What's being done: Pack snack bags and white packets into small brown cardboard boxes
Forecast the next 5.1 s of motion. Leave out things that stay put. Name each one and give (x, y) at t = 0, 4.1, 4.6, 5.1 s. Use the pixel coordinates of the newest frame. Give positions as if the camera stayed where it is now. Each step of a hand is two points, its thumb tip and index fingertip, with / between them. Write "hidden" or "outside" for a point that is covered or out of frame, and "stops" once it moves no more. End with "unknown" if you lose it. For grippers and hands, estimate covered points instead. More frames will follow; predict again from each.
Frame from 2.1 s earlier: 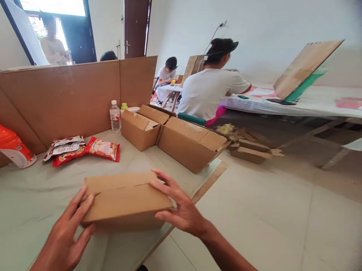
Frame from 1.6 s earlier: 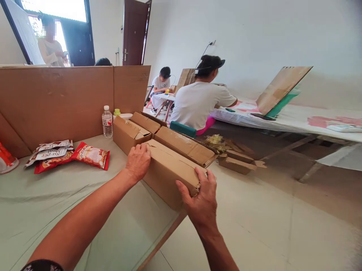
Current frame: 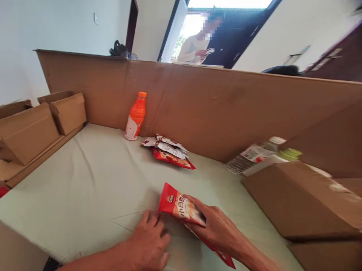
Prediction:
small brown cardboard box: (25, 134) (147, 224) (146, 225) (153, 225)
red snack bag: (189, 215) outside (152, 222) (131, 229)
left hand: (172, 257)/(167, 234) (115, 253)/(126, 241) (121, 252)/(106, 218) (121, 245)/(125, 225)
right hand: (187, 214)/(182, 194) outside (173, 220)/(164, 233) (159, 238)/(137, 225)

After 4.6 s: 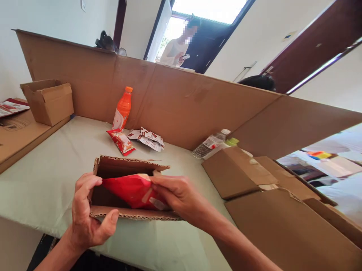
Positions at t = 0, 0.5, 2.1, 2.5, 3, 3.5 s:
small brown cardboard box: (131, 192) (138, 191) (137, 190) (138, 190) stops
red snack bag: (136, 191) (120, 199) (132, 195) stops
red snack bag: (121, 142) (121, 142) (122, 151) (120, 147) (117, 144) (117, 144)
white packet with brown squares: (150, 141) (150, 141) (150, 141) (150, 141) (147, 134) (175, 124)
left hand: (113, 206)/(102, 181) (113, 203)/(116, 188) stops
right hand: (151, 184)/(144, 195) (140, 198)/(124, 193) (138, 163)/(130, 152) (128, 156)/(125, 148) (153, 140)/(150, 132) (182, 127)/(175, 126)

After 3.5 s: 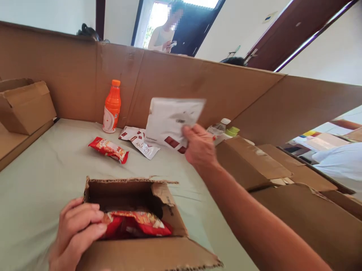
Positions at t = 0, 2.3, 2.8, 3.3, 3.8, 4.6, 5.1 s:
small brown cardboard box: (136, 224) (125, 236) (128, 257) (127, 243) (119, 238) (130, 225) (140, 218)
white packet with brown squares: (173, 123) (126, 210) hidden hidden hidden hidden hidden
white packet with brown squares: (146, 148) hidden (128, 204) (119, 193) (119, 201) (132, 196) (132, 196)
left hand: (103, 266)/(107, 230) (105, 264)/(105, 225) (103, 266)/(80, 219) (107, 265)/(94, 216) (111, 263)/(95, 216) (109, 257)/(105, 214) (102, 219)/(96, 194)

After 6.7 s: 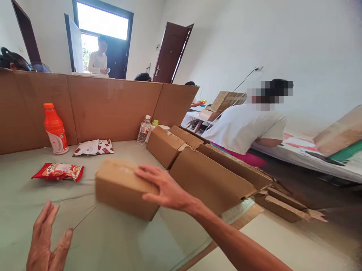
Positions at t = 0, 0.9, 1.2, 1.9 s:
small brown cardboard box: (127, 190) (149, 153) stops
left hand: (69, 228)/(61, 207) (80, 253)/(84, 235) outside/(72, 246) unknown
right hand: (141, 195)/(133, 172) (144, 152)/(152, 142) (102, 205)/(102, 196) (76, 212)/(76, 198)

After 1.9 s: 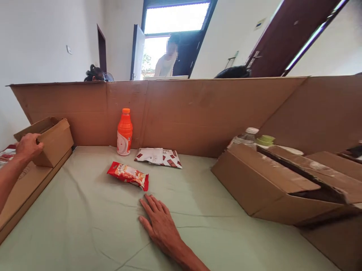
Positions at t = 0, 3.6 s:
red snack bag: (128, 175) (201, 196)
right hand: (141, 217)/(139, 201) (220, 209)/(203, 191)

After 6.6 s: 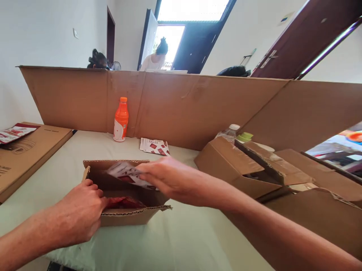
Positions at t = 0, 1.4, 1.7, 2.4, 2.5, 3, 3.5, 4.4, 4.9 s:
white packet with brown squares: (130, 175) (122, 188) (122, 188) (122, 188) (122, 188) (122, 188) (122, 188) hidden hidden
white packet with brown squares: (155, 147) (157, 144) (156, 144) (155, 149) (159, 159) (175, 188) (152, 187) (112, 185) (114, 185)
right hand: (138, 176)/(144, 190) (155, 155)/(157, 150) (159, 155)/(159, 150) (164, 160)/(160, 161) (168, 162)/(165, 166) (170, 182)/(170, 180) unknown

